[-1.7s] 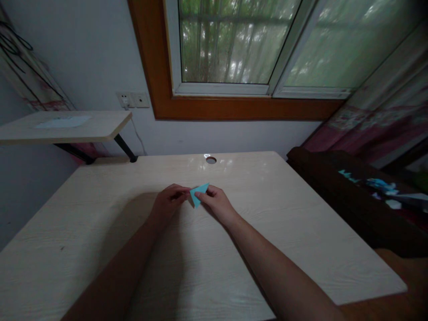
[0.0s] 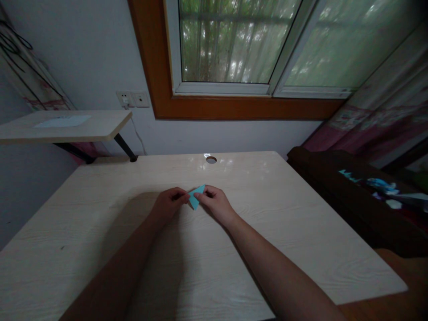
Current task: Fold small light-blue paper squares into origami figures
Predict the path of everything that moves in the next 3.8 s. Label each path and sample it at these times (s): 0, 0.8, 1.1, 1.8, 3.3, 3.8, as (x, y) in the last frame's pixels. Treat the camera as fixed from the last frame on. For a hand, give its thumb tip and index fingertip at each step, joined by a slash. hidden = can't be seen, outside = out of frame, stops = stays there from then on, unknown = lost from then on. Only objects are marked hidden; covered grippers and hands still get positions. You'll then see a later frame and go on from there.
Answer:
right hand: (196, 194)/(197, 198) (203, 186)/(201, 187) (203, 186)/(202, 189) (195, 194)/(196, 199) (193, 197)/(196, 202) (193, 195)/(192, 195)

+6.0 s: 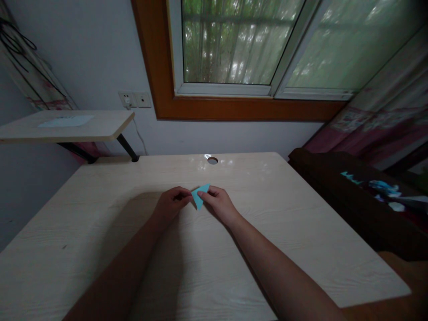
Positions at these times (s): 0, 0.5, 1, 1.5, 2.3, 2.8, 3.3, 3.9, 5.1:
light-blue origami paper: (199, 194) (199, 197) (198, 197) (200, 197) (199, 196) (200, 196) (196, 204) (195, 208) (188, 195)
left hand: (192, 197)/(191, 196) (192, 196)/(191, 198) (191, 197)/(190, 200) (192, 201)/(191, 204) (192, 201)/(191, 205) (192, 202)/(191, 205) (191, 196)/(190, 201) (192, 198)/(191, 200) (182, 187)/(182, 190)

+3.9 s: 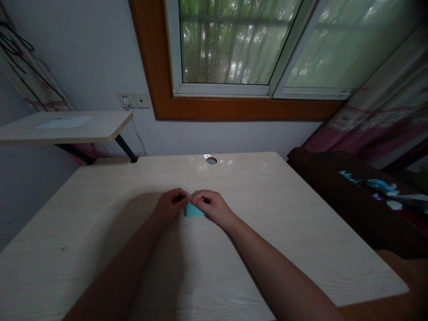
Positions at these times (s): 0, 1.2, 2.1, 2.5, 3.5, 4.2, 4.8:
light-blue origami paper: (193, 209) (187, 196) (192, 199) (192, 200) (196, 192) (196, 193) (193, 199)
left hand: (191, 199)/(189, 201) (180, 188)/(180, 191) (188, 195)/(187, 198) (189, 197)/(188, 199) (181, 190)/(182, 193) (180, 190)/(182, 194) (190, 196)/(190, 198)
right hand: (193, 200)/(193, 205) (197, 195)/(197, 197) (199, 191)/(198, 193) (196, 195)/(196, 197) (202, 188)/(202, 192) (202, 189)/(202, 193) (197, 194)/(197, 195)

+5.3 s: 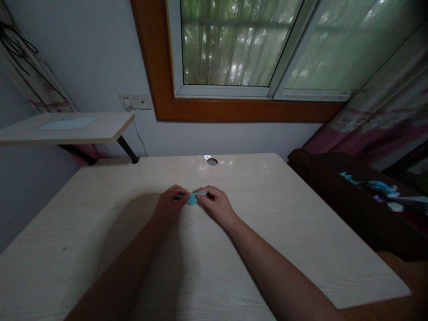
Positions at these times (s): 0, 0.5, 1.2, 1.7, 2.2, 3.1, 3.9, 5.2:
light-blue origami paper: (192, 198) (193, 201) (192, 198) (188, 194) (191, 199) (206, 188) (194, 201) (193, 201)
left hand: (190, 195)/(189, 198) (191, 197)/(191, 199) (189, 195)/(188, 198) (185, 192)/(184, 195) (189, 196)/(189, 200) (179, 188)/(181, 191) (191, 199)/(191, 201) (190, 197)/(188, 202)
right hand: (197, 196)/(197, 195) (196, 198)/(193, 198) (200, 195)/(198, 195) (201, 191)/(200, 191) (197, 197)/(197, 199) (214, 183)/(214, 189) (196, 199)/(194, 199) (199, 195)/(198, 198)

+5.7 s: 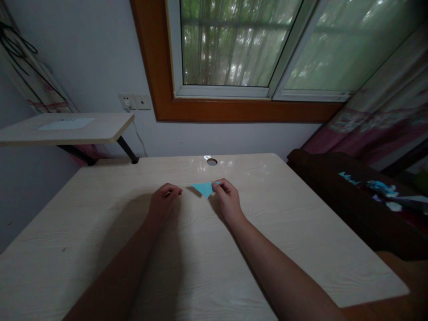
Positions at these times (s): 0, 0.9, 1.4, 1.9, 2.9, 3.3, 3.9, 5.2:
light-blue origami paper: (205, 188) (194, 196) (192, 199) (195, 194) (195, 200) (204, 193) (198, 195) (192, 194)
left hand: (179, 190)/(181, 194) (189, 194)/(189, 195) (191, 198)/(192, 198) (189, 195)/(189, 196) (190, 197)/(190, 200) (187, 195)/(187, 198) (191, 196)/(191, 195) (188, 194)/(188, 195)
right hand: (213, 185)/(213, 189) (202, 194)/(200, 193) (196, 199)/(194, 198) (206, 191)/(204, 192) (201, 194)/(199, 197) (213, 186)/(212, 191) (206, 190)/(204, 193) (208, 190)/(206, 191)

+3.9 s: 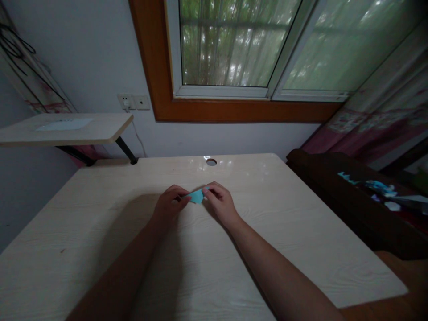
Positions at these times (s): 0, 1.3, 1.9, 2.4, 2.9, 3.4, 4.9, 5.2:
light-blue origami paper: (197, 196) (191, 195) (192, 195) (205, 188) (197, 195) (197, 197) (190, 192) (190, 191)
left hand: (190, 197)/(190, 196) (186, 195)/(186, 196) (187, 196)/(187, 196) (181, 192)/(183, 193) (194, 204)/(196, 189) (194, 203)/(196, 194) (182, 192)/(188, 189) (179, 197)/(189, 192)
right hand: (205, 190)/(202, 194) (206, 191)/(205, 191) (201, 193)/(198, 195) (215, 183)/(213, 187) (207, 187)/(205, 193) (205, 188)/(203, 195) (202, 198)/(194, 193) (203, 196)/(197, 193)

